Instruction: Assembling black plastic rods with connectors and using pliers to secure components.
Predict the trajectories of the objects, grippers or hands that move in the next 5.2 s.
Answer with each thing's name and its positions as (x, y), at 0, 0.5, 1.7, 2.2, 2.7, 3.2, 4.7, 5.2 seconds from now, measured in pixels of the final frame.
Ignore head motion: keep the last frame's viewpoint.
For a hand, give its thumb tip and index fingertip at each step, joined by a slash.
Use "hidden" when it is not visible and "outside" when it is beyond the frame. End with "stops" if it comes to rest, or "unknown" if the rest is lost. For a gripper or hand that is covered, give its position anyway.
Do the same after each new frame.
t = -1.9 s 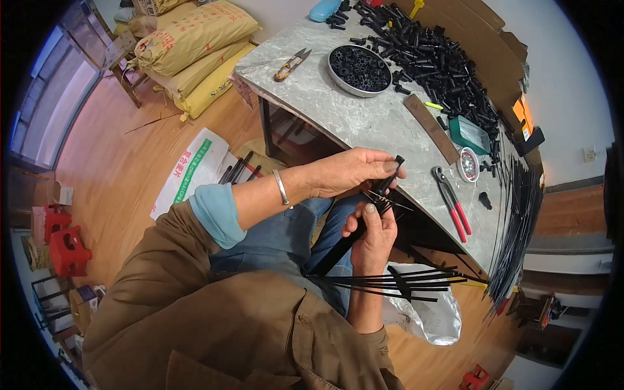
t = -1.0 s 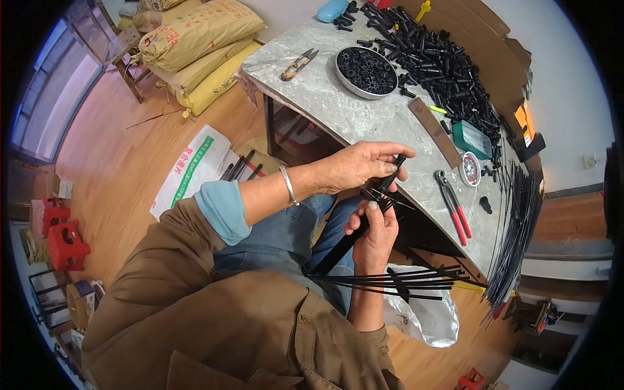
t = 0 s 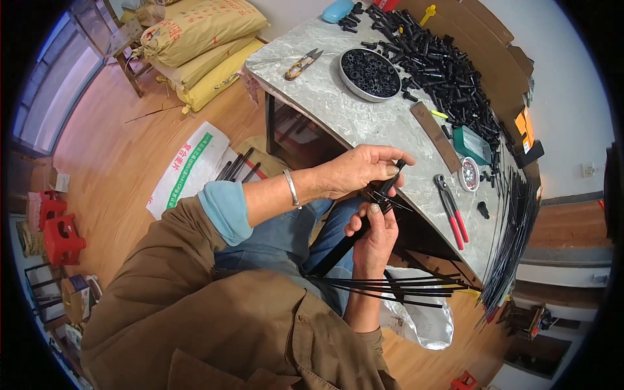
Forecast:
left hand: (399, 171)/(412, 165) (392, 168)/(407, 164) (375, 209)/(385, 195) (370, 208)/(382, 197) (373, 209)/(384, 198) (376, 207)/(387, 195) (381, 207)/(389, 202) (388, 218)/(392, 209)
right hand: (375, 205)/(369, 203) (373, 206)/(367, 201) (368, 220)/(363, 214) (370, 222)/(359, 211) (373, 215)/(359, 204) (384, 210)/(367, 207) (382, 214)/(374, 227) (369, 223)/(366, 229)

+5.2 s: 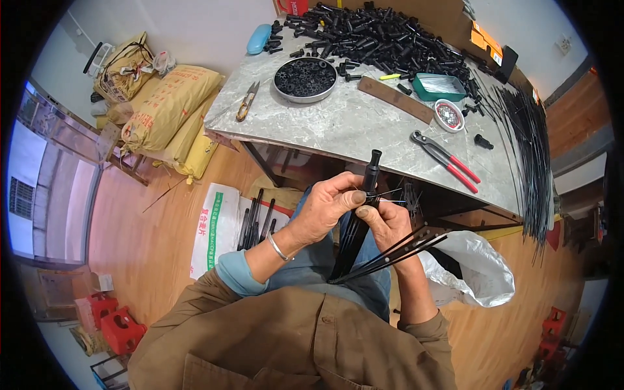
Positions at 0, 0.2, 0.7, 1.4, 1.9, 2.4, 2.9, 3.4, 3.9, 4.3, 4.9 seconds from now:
black rod bundle with plastic connector: (356, 226) (357, 226) (359, 228) (355, 224) (357, 225) (357, 224) (365, 220) (349, 211) (349, 214) stops
left hand: (365, 197)/(373, 187) (365, 195)/(374, 187) (365, 203)/(376, 191) (352, 186)/(365, 180) (354, 193)/(367, 184) (355, 192)/(369, 183) (346, 199)/(357, 163) (365, 177)/(363, 162) (363, 180)/(361, 171) (364, 186)/(362, 174) (360, 188)/(361, 180)
right hand: (356, 209)/(361, 216) (358, 210)/(358, 214) (360, 209)/(363, 222) (350, 202)/(357, 217) (358, 202)/(361, 218) (362, 205)/(353, 192) (372, 193)/(363, 189) (364, 183)/(364, 169) (360, 193)/(363, 189) (362, 196)/(360, 200) (352, 200)/(358, 209)

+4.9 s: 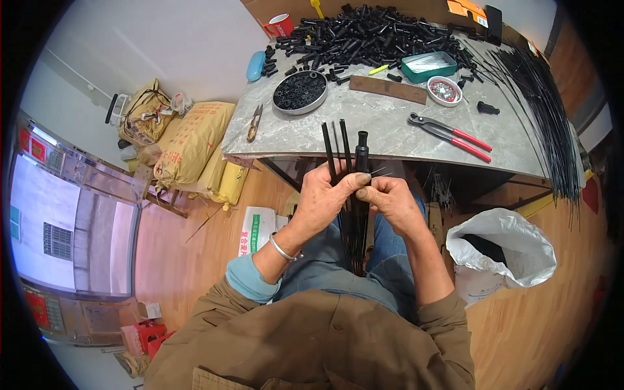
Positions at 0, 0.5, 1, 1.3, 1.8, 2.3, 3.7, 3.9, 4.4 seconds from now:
left hand: (360, 178)/(361, 171) (361, 175)/(364, 166) (353, 171)/(367, 165) (358, 178)/(365, 167) (352, 173)/(370, 170) (352, 166)/(364, 161) (350, 166)/(368, 168) (357, 175)/(378, 177) (350, 167)/(366, 170)
right hand: (356, 191)/(367, 200) (363, 188)/(369, 199) (357, 190)/(366, 199) (353, 191)/(364, 198) (353, 193)/(359, 197) (359, 180)/(363, 192) (359, 186)/(362, 170) (364, 188)/(366, 174) (364, 179)/(368, 170)

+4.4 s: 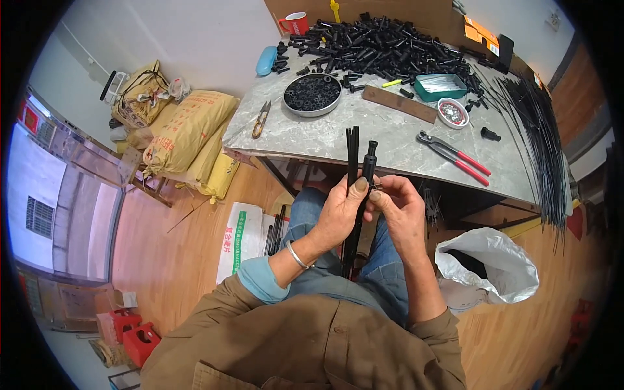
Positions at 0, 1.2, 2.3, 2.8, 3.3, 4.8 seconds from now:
red-handled pliers: (452, 156) (448, 152) (407, 247) (410, 255) (405, 248) (407, 254)
left hand: (364, 178)/(376, 183) (368, 180)/(378, 190) (376, 183)/(381, 188) (376, 189)/(384, 201) (367, 185)/(379, 199) (364, 184)/(380, 203)
right hand: (375, 192)/(378, 183) (452, 162)/(461, 159) (404, 263)/(408, 254) (409, 277)/(411, 276) (416, 267)/(410, 260) (400, 263)/(400, 277)

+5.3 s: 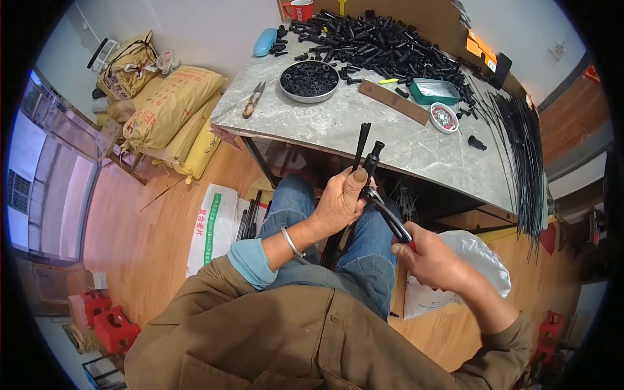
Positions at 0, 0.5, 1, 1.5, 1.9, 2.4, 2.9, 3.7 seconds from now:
red-handled pliers: (402, 231) (413, 218) (404, 221) (403, 227) (403, 220) (385, 239) (396, 235) (394, 247)
left hand: (362, 172)/(372, 187) (352, 163)/(360, 184) (367, 174)/(363, 183) (360, 165)/(356, 189) (374, 172)/(369, 185) (367, 167)/(366, 183) (360, 172)/(366, 188) (364, 178)/(371, 193)
right hand: (396, 251)/(405, 243) (419, 235)/(426, 217) (409, 238)/(415, 223) (399, 243)/(410, 226) (411, 236)/(412, 220) (381, 264)/(382, 252) (396, 257)/(400, 248) (405, 269)/(397, 273)

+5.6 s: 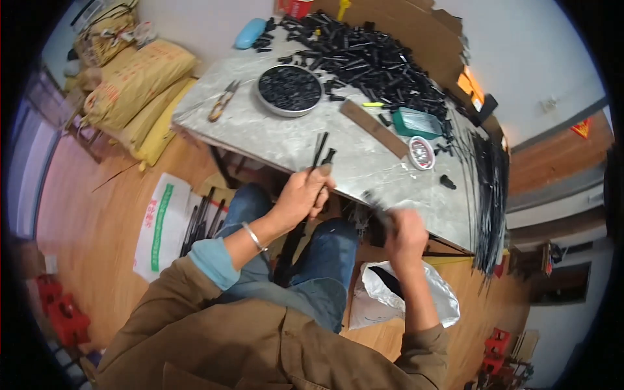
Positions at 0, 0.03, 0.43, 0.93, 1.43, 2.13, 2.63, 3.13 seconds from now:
black rod bundle with plastic connector: (303, 212) (305, 210) (308, 207) (312, 205) (313, 223) (325, 244) (314, 243) (311, 241)
red-handled pliers: (390, 220) (405, 208) (428, 153) (436, 149) (437, 180) (379, 208) (371, 222) (361, 221)
left hand: (330, 169)/(335, 194) (326, 165)/(332, 189) (326, 165)/(333, 192) (329, 166)/(334, 193) (330, 186)/(338, 203) (355, 232)/(348, 235) (334, 205)/(344, 207) (333, 201)/(344, 205)
right hand: (387, 221)/(391, 218) (404, 205)/(408, 201) (422, 156)/(428, 158) (429, 150)/(434, 151) (439, 160)/(430, 165) (364, 198)/(362, 203) (356, 210)/(345, 219) (342, 216)/(333, 223)

